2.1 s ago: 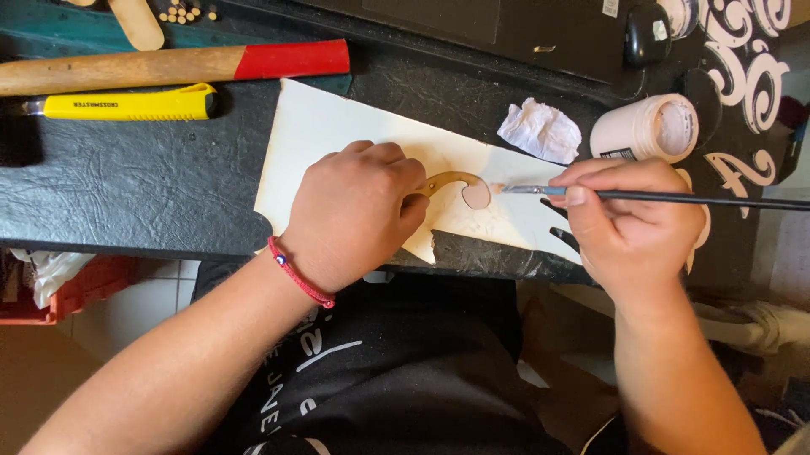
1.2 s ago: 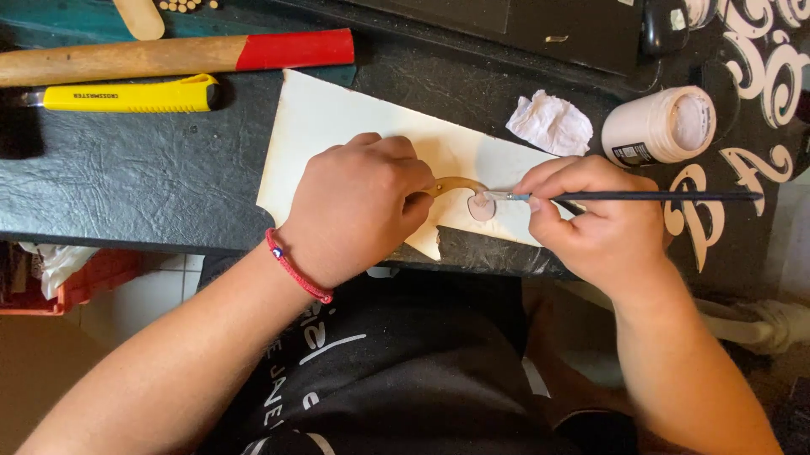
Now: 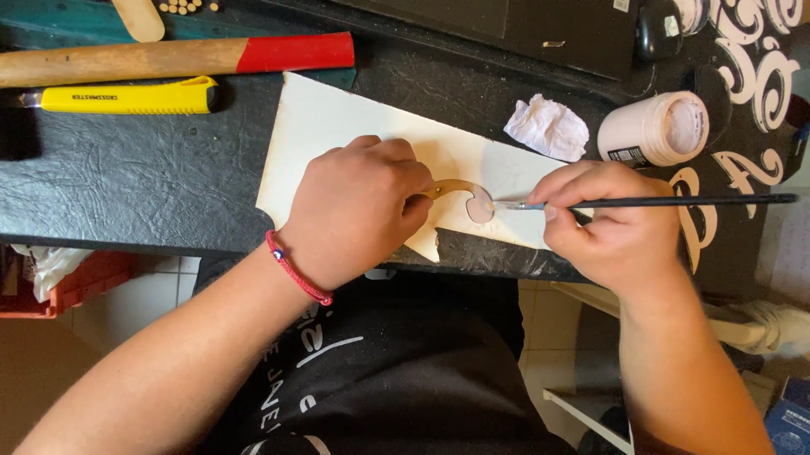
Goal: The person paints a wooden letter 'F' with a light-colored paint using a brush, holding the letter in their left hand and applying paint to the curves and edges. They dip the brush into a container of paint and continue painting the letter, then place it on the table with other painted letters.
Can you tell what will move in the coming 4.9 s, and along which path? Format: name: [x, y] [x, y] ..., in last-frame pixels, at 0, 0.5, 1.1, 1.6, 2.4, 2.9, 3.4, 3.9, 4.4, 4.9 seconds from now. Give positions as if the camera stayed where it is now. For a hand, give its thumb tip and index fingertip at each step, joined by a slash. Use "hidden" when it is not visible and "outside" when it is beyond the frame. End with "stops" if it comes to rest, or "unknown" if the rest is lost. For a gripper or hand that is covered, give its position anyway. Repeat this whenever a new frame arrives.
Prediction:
black-handled paintbrush: [643, 202] [644, 208] [635, 190] [744, 237] outside outside [807, 193] [759, 155] outside outside
left hand: [422, 193]/[405, 202] [421, 191]/[403, 205] [421, 192]/[407, 205] [429, 202]/[433, 190] [434, 168]/[468, 163] [436, 163]/[460, 150] [434, 167]/[446, 152] [435, 172]/[442, 158] [425, 169]/[436, 151] [422, 171]/[432, 154]
right hand: [548, 206]/[559, 205] [550, 214]/[562, 214] [545, 198]/[552, 197] [754, 248]/[767, 230] [775, 142]/[789, 135] [736, 127]/[749, 122] [794, 184]/[789, 188] [751, 140]/[728, 168] [743, 121]/[743, 119] outside

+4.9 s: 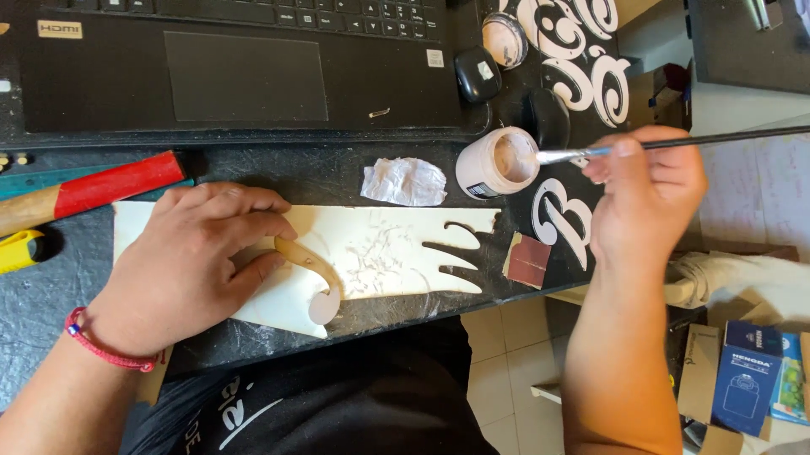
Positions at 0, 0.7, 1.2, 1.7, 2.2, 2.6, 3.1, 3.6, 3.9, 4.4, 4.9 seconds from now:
black-handled paintbrush: [671, 143] [445, 269] [435, 273] [492, 324] outside outside outside outside outside outside outside
curved wooden letter piece: [310, 260] [314, 262] [315, 262] [317, 279] [335, 357] outside outside outside outside stops
left hand: [280, 258]/[289, 238] [285, 258]/[290, 245] [284, 256]/[285, 245] [286, 276]/[296, 263] [281, 338]/[312, 338] outside outside outside outside outside outside
right hand: [621, 139]/[632, 140] [377, 266]/[389, 258] [369, 276]/[378, 266] [460, 319]/[484, 301] outside/[459, 436] outside outside outside outside outside outside

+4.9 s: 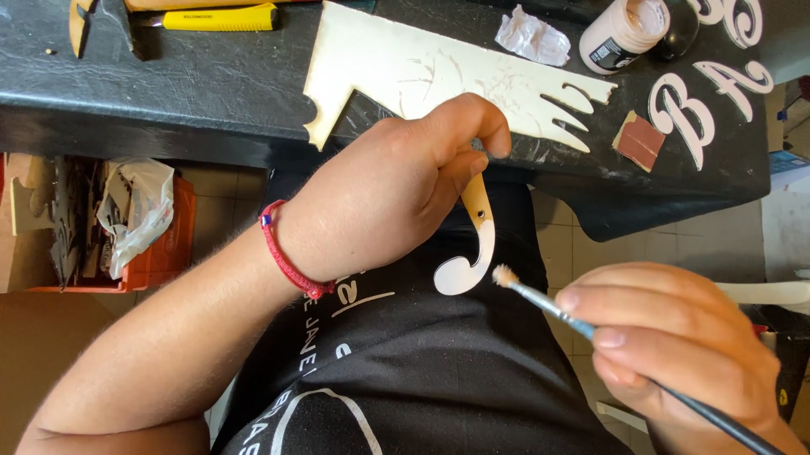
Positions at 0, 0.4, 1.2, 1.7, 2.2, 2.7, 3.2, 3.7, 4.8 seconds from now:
black-handled paintbrush: [639, 367] [612, 373] [645, 332] [648, 351] [701, 288] [648, 165] [572, 51] [536, 25] [519, 2]
curved wooden letter piece: [482, 217] [480, 216] [481, 229] [482, 232] [448, 182] [423, 96] [422, 80] [419, 70] [410, 71]
left hand: [471, 161]/[491, 155] [470, 163]/[490, 153] [466, 176]/[492, 159] [470, 178]/[494, 163] [444, 125]/[461, 111] [447, 50]/[451, 64] [377, 122]/[369, 77] [383, 107]/[383, 84] [378, 106]/[379, 86]
right hand: [607, 364]/[609, 337] [560, 362]/[561, 337] [572, 306]/[577, 291] [581, 331]/[579, 312] [716, 313]/[707, 274] [610, 147]/[607, 153] [532, 53]/[536, 52] [492, 42]/[502, 31] [453, 38]/[464, 35]

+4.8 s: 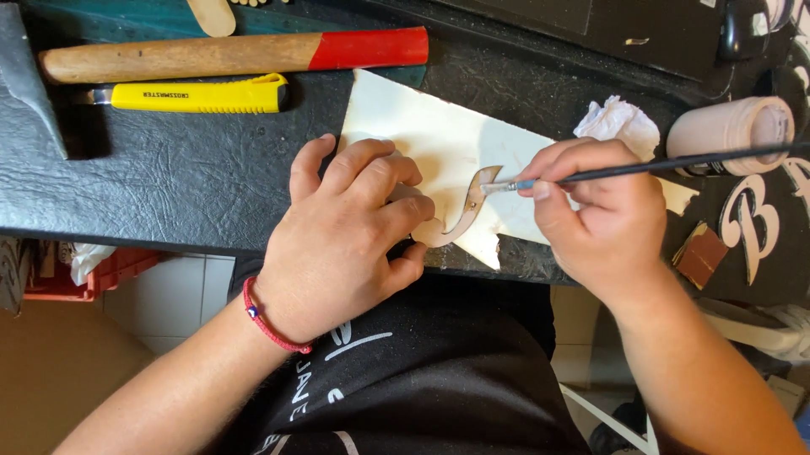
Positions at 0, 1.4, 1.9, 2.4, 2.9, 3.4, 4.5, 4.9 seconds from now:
black-handled paintbrush: [645, 167] [668, 173] [679, 188] [664, 240] [621, 210] [634, 219] [795, 223] outside
right hand: [536, 176]/[552, 175] [583, 151]/[599, 160] [610, 159]/[625, 172] [572, 189]/[583, 189] [551, 181]/[567, 180] [533, 197]/[545, 196] [724, 192]/[760, 208] outside

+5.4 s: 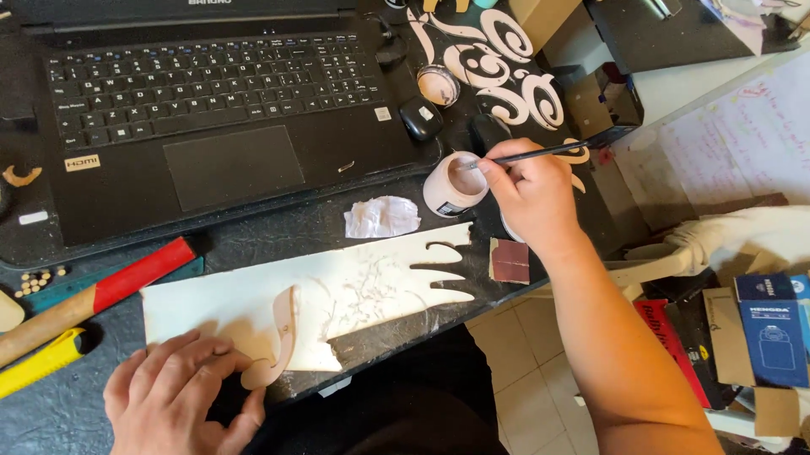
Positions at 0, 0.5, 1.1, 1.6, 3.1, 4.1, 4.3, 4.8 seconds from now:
black-handled paintbrush: [538, 153] [595, 140] [401, 275] [381, 283] [371, 268] [360, 269] [349, 251] [360, 251]
curved wooden letter piece: [285, 336] [284, 334] [271, 337] [265, 337] [259, 341] stops
left hand: [261, 384]/[239, 356] [261, 386]/[238, 358] [249, 388]/[233, 367] [245, 386]/[232, 364] [239, 386]/[226, 370] [232, 387]/[221, 373] stops
right hand: [481, 162]/[488, 163] [552, 139]/[556, 144] [357, 282]/[365, 278] [332, 292]/[343, 290] [317, 276]/[329, 277] [308, 295]/[314, 293] [292, 271]/[295, 273] [306, 262]/[322, 266]

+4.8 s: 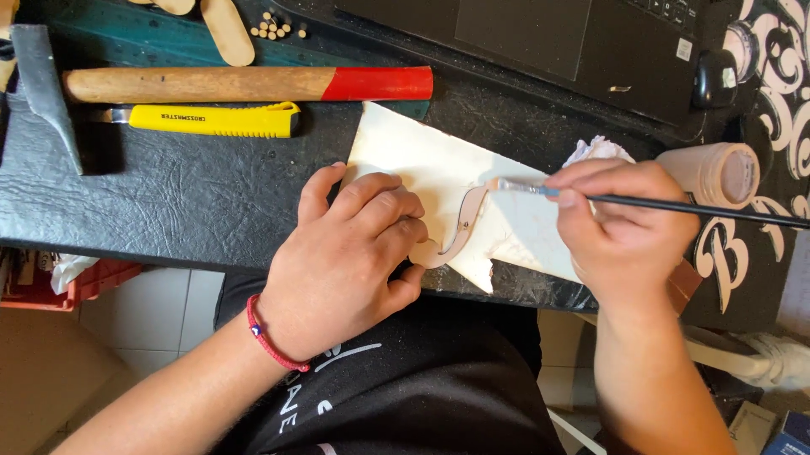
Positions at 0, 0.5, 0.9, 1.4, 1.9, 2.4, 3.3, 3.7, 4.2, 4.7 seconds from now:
black-handled paintbrush: [652, 205] [653, 229] [642, 263] [627, 275] [623, 277] [597, 278] [597, 285] [629, 249] [611, 299] [610, 283]
right hand: [564, 179]/[576, 192] [556, 216]/[567, 216] [556, 231]/[568, 228] [534, 255]/[549, 251] [547, 234]/[561, 231] [516, 241]/[534, 239] [511, 237]/[519, 248] [546, 216]/[547, 227] [536, 266]/[560, 263] [543, 244]/[566, 246]

